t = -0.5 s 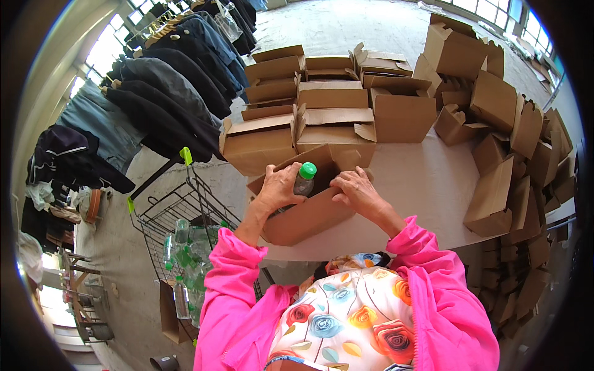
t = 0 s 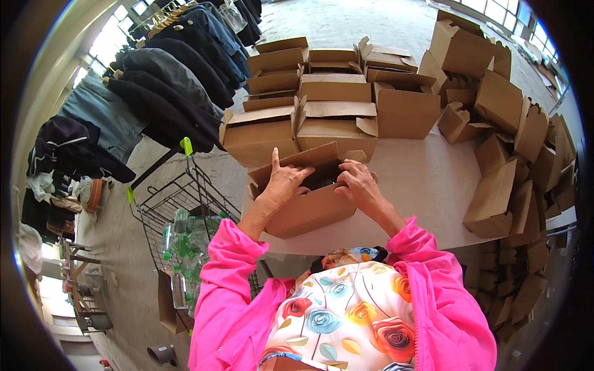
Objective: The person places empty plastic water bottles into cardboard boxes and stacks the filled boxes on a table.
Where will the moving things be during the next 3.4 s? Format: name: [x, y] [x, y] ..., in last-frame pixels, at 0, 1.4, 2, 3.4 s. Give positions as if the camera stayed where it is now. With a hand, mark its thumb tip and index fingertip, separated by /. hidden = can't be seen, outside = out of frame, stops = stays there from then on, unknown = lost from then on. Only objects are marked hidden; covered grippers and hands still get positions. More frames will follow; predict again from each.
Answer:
left hand: [305, 191]/[311, 170] [293, 222]/[287, 200] [292, 219]/[278, 196] [267, 212]/[268, 204]
right hand: [337, 191]/[341, 182] [349, 174]/[343, 145] [358, 177]/[340, 171] [347, 168]/[338, 174]

